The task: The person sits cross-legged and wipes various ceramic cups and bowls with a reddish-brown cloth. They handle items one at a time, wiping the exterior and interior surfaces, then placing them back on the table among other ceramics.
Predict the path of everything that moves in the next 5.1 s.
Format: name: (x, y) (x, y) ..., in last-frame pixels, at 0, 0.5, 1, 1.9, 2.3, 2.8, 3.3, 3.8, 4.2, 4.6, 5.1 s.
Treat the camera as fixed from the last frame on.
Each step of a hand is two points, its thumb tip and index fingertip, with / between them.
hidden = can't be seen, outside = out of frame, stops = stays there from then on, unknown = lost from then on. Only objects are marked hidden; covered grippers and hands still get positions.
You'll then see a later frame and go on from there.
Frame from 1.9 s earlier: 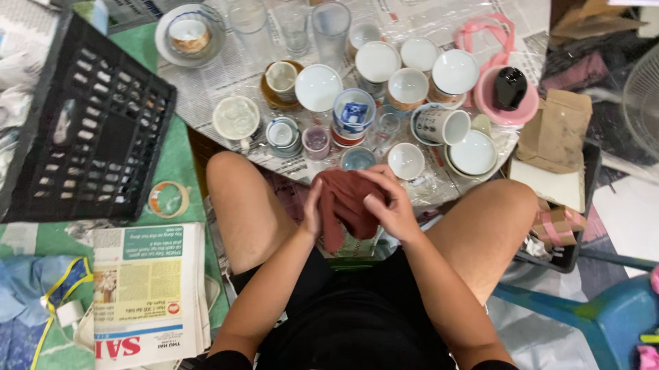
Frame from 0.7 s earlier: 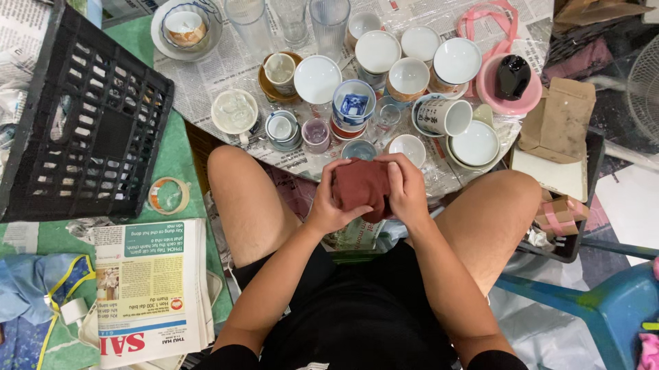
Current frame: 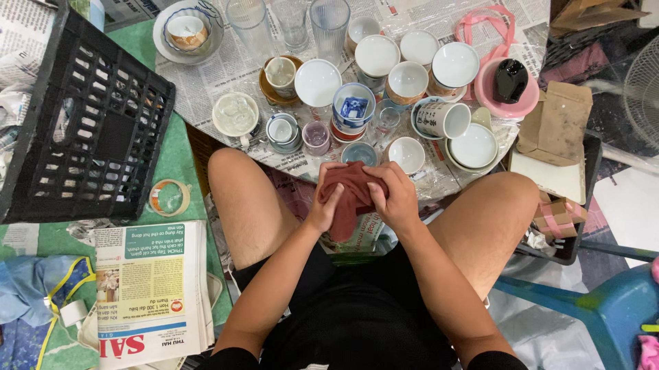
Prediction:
reddish-brown cloth: (350, 193) (356, 188) (354, 189) (354, 192) (341, 192) (338, 196) (354, 190) (337, 184) (338, 190) (336, 185) (342, 187)
left hand: (341, 185)/(343, 167) (363, 204)/(342, 159) (345, 193)/(339, 159) (344, 197)/(339, 158) (328, 175)/(339, 164) (327, 171)/(340, 165) (343, 197)/(342, 163) (320, 185)/(326, 165) (306, 175)/(340, 167) (308, 174)/(337, 168) (328, 189)/(339, 169)
right hand: (369, 183)/(368, 170) (388, 167)/(379, 160) (375, 183)/(376, 167) (378, 182)/(377, 164) (360, 199)/(363, 178) (359, 200)/(360, 179) (381, 180)/(380, 165) (355, 195)/(363, 172) (354, 202)/(370, 192) (359, 195)/(364, 177) (369, 187)/(366, 169)

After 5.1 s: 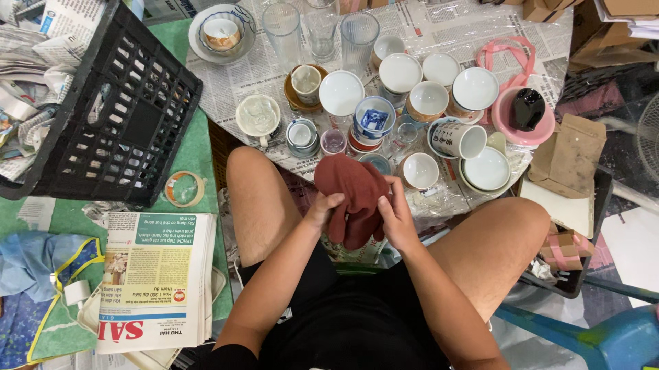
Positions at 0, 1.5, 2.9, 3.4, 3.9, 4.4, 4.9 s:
brown ceramic cup with pale interior: hidden hidden (348, 167) (337, 167) (345, 164) (346, 161) (328, 174)
left hand: (339, 196)/(351, 179) (355, 209)/(354, 179) (347, 198)/(355, 186) (337, 196)/(342, 167) (346, 194)/(354, 183) (338, 184)/(348, 176) (331, 189)/(339, 175)
right hand: (380, 198)/(379, 180) (366, 205)/(372, 187) (385, 196)/(388, 173) (361, 207)/(377, 186) (376, 199)/(384, 177) (367, 202)/(382, 178) (353, 209)/(371, 189)

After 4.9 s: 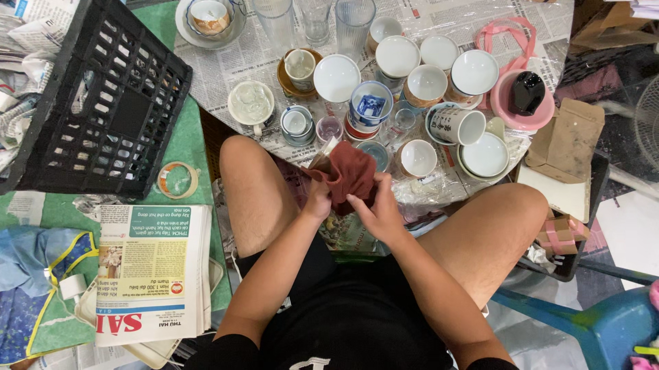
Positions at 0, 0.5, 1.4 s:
brown ceramic cup with pale interior: (324, 161) (344, 149) (327, 146)
left hand: (328, 177)/(336, 162) (335, 173)/(338, 163) (312, 165)/(335, 152)
right hand: (351, 197)/(369, 176) (367, 188)/(376, 169) (347, 192)/(366, 173)

